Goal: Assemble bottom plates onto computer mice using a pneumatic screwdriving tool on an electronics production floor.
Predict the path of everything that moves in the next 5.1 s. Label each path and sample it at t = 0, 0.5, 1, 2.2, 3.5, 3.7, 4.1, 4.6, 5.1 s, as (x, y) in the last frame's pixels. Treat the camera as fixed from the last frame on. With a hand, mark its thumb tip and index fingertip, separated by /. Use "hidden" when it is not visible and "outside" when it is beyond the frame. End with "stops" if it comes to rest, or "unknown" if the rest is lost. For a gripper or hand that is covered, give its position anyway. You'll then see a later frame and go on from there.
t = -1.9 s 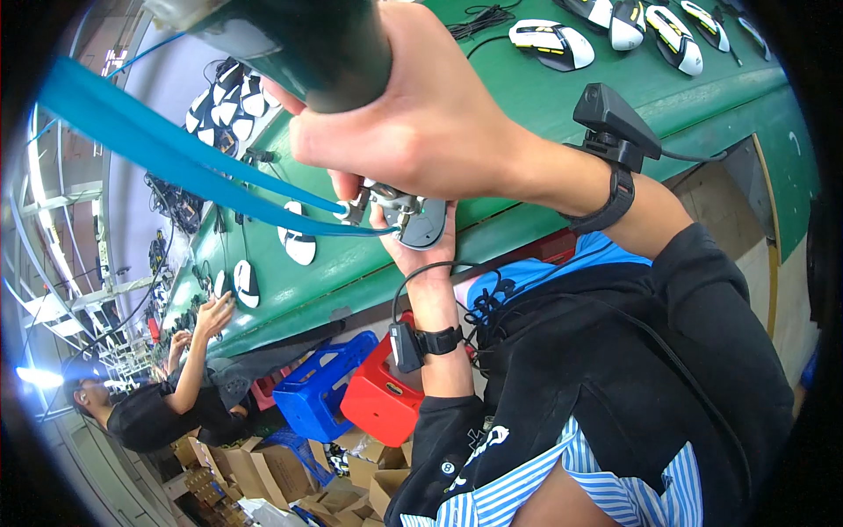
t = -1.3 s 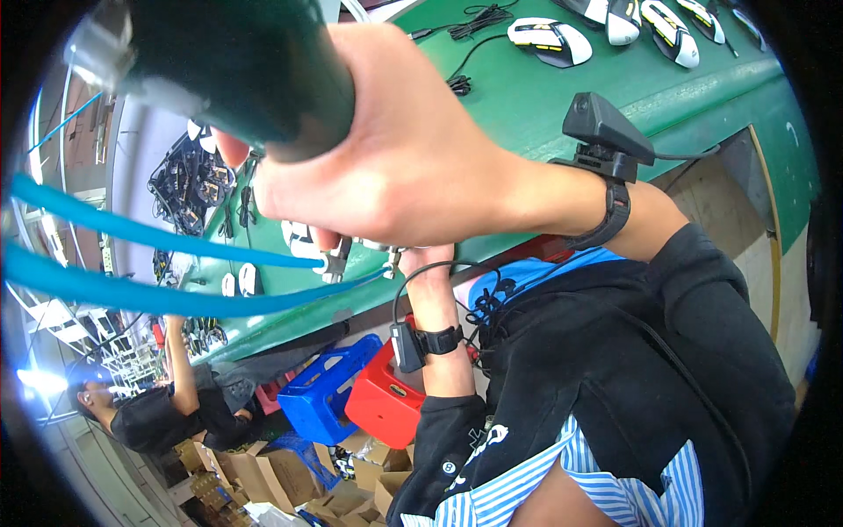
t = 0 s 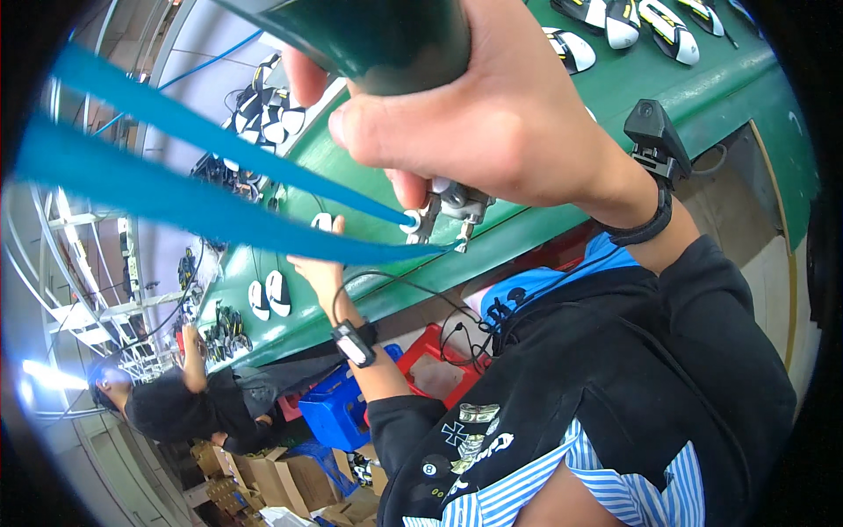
green pneumatic screwdriver: (411, 76) (317, 118) (346, 141) (360, 144) (309, 161) (305, 168) (299, 171) (295, 169) (292, 226)
white and black wired mouse: (323, 229) (387, 276) (459, 312) (475, 322) (467, 354) (457, 355) (456, 352) (467, 361) (488, 343)
left hand: (341, 221)/(295, 226) (392, 241)/(426, 210) (419, 235)/(476, 214) (420, 238)/(479, 217) (415, 237)/(475, 218) (412, 238)/(471, 213) (414, 239)/(475, 218) (418, 236)/(476, 213) (418, 240)/(451, 213)
right hand: (338, 144)/(329, 103) (260, 138)/(282, 140) (292, 170)/(315, 155) (301, 176)/(317, 162) (274, 215)/(279, 198) (269, 223)/(280, 209) (262, 229)/(267, 212) (278, 227)/(285, 214) (281, 294)/(289, 272)

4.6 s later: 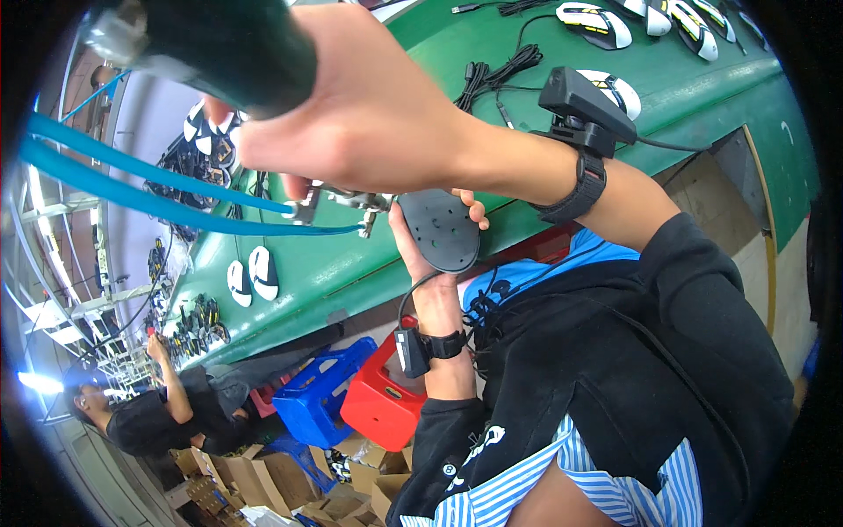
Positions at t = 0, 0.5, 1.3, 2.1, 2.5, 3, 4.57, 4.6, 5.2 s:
green pneumatic screwdriver: (274, 95) (266, 138) (293, 50) (390, 104) (437, 140) (455, 250) (633, 128) (640, 122) (405, 33)
white and black wired mouse: (439, 228) (451, 248) (443, 232) (446, 231) (386, 247) (386, 248) (474, 115) stops
white and black wired mouse: (263, 273) (263, 273) (263, 273) (263, 273) (263, 273) (263, 273) (263, 273) (264, 274) (273, 294)
left hand: (389, 202)/(447, 178) (388, 208)/(422, 183) (381, 203)/(418, 178) (380, 206)/(407, 180) (373, 200)/(418, 174) (378, 199)/(425, 184) (310, 210)/(255, 208) (298, 223)/(245, 220) (323, 222)/(359, 185)
right hand: (251, 148)/(260, 140) (247, 206)/(257, 187) (226, 113)/(225, 86) (339, 144)/(338, 130) (348, 21)/outside (471, 206)/(419, 174) (604, 114)/(602, 50) (602, 108)/(600, 48) (328, 84)/(313, 52)

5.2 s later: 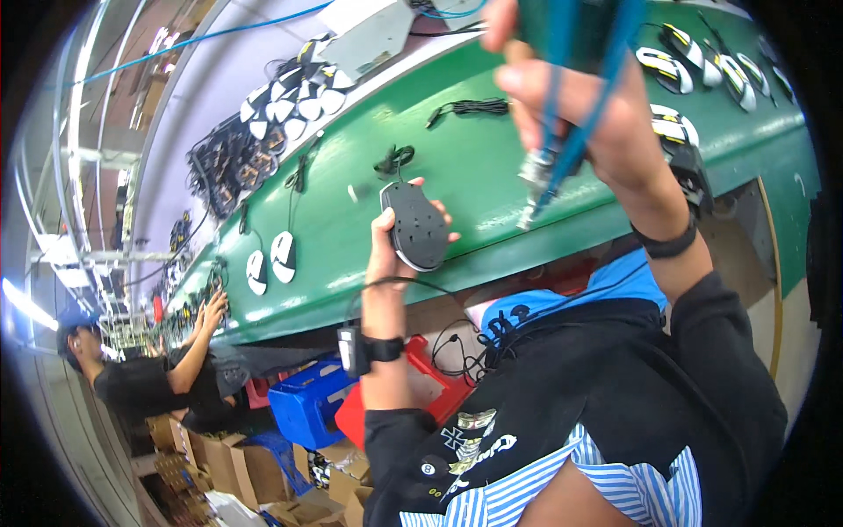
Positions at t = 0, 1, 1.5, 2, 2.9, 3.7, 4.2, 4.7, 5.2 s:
green pneumatic screwdriver: (569, 53) (434, 58) (429, 30) (413, 55) (424, 92) (506, 61) (510, 82) outside (487, 39)
white and black wired mouse: (415, 225) (479, 225) (479, 227) (480, 227) (479, 240) (480, 225) (483, 226) (468, 229) (479, 226)
left hand: (388, 208)/(423, 183) (443, 206)/(485, 183) (441, 207)/(484, 185) (440, 206)/(484, 189) (439, 214)/(465, 196) (434, 202)/(469, 185) (439, 202)/(471, 184) (417, 211)/(443, 189) (425, 209)/(464, 187)
right hand: (504, 66)/(487, 39) (390, 70)/(397, 65) (375, 22)/(399, 7) (372, 79)/(377, 81) (379, 126)/(384, 124) (435, 71)/(435, 51) (459, 97)/(450, 68) (379, 38)/(382, 15) (433, 78)/(436, 80)

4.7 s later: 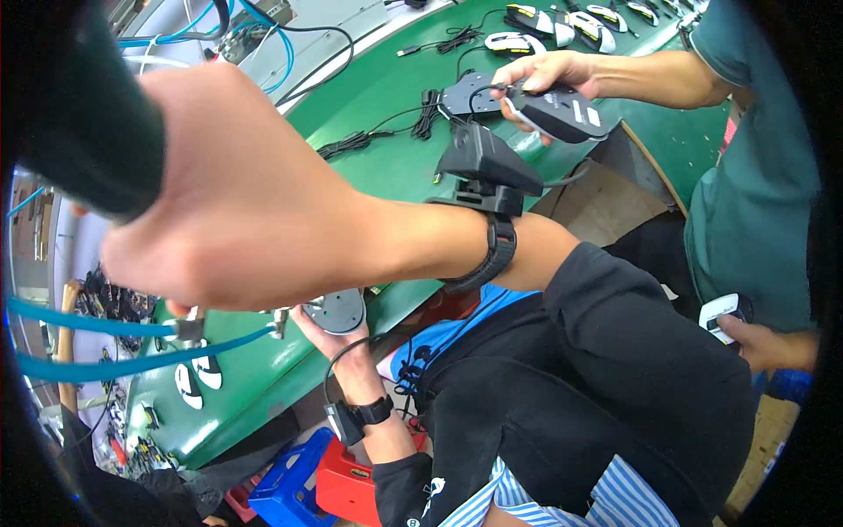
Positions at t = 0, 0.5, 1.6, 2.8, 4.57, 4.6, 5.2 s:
green pneumatic screwdriver: (121, 178) (217, 180) (257, 221) (225, 267) (240, 237) (235, 245) (250, 270)
white and black wired mouse: (336, 303) (344, 297) (332, 296) (324, 300) (298, 304) stops
left hand: (287, 301)/(304, 271) (293, 298)/(319, 265) (288, 291)/(317, 258) (285, 296)/(307, 267) (345, 297)/(340, 292) (346, 298)/(341, 295) (346, 321)/(341, 311)
right hand: (137, 231)/(132, 207) (187, 244)/(195, 237) (192, 247)/(178, 201) (140, 238)/(167, 257) (120, 187)/(138, 132) (117, 198)/(134, 141) (154, 221)/(161, 180)

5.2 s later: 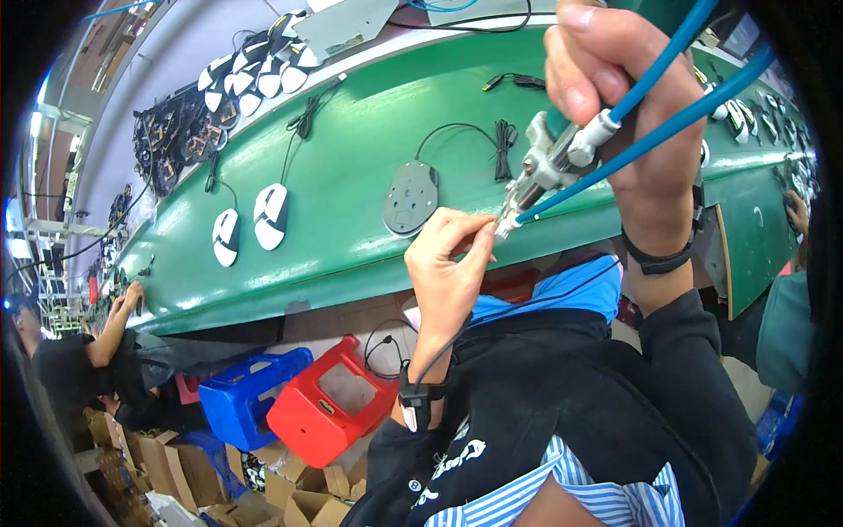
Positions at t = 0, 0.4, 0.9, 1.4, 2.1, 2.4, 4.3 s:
green pneumatic screwdriver: (599, 105) (588, 119) (741, 64) hidden hidden (738, 121) (652, 167)
left hand: (491, 230)/(492, 218) (499, 242)/(500, 236) (399, 134)/(402, 127) outside (554, 54)/(549, 61) (535, 218)/(539, 225) (340, 272)/(338, 269)
right hand: outside (593, 3)/outside (713, 42)/(688, 8) unknown

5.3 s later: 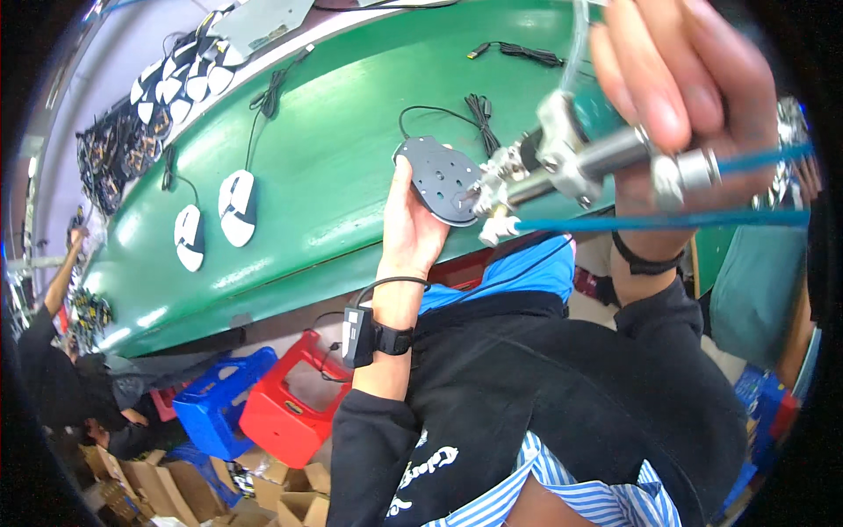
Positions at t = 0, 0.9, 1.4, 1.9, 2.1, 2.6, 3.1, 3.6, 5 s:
green pneumatic screwdriver: (619, 105) (575, 236) (584, 225) (640, 116) (639, 135) (632, 191) (618, 200) (594, 205) (438, 211)
white and black wired mouse: (440, 180) (411, 199) (410, 202) (408, 187) (378, 191) (378, 191) (378, 191) (421, 182) (380, 186)
left hand: (399, 155)/(431, 144) (389, 173)/(435, 164) (390, 175)/(435, 162) (434, 186)/(397, 155) (459, 207)/(446, 180) (432, 218)/(452, 220) (393, 176)/(365, 161) (439, 163)/(446, 149) (415, 161)/(419, 151)
right hand: (723, 36)/outside (670, 265)/(708, 245) (695, 227)/(719, 224) (757, 62)/(762, 153) (761, 70)/(770, 186) unknown

